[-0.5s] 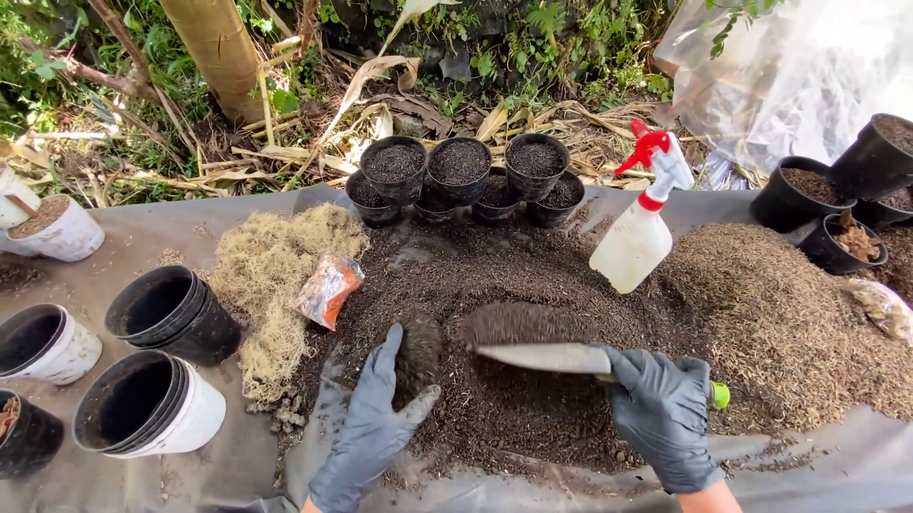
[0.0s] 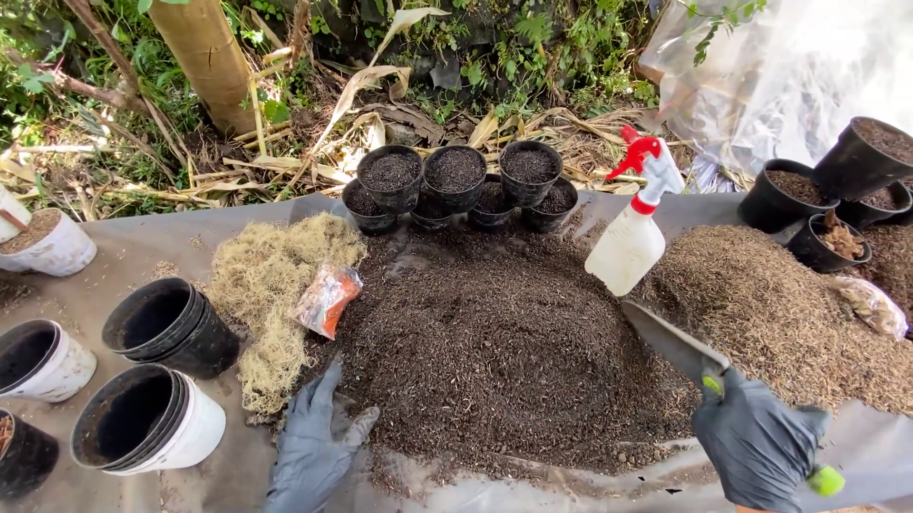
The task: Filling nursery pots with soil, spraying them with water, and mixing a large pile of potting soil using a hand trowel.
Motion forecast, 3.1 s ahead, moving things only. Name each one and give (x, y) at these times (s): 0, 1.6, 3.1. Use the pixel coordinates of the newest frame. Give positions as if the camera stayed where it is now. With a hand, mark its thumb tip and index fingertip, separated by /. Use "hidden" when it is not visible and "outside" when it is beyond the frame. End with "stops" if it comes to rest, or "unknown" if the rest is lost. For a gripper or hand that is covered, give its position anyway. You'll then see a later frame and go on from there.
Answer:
hand trowel with green handle: (712, 370) (638, 359) (627, 288)
left hand: (376, 412)/(337, 355) (459, 379)/(454, 325) (416, 351)/(359, 310)
right hand: (713, 383)/(727, 397) (647, 379)/(643, 371) (622, 302)/(638, 307)

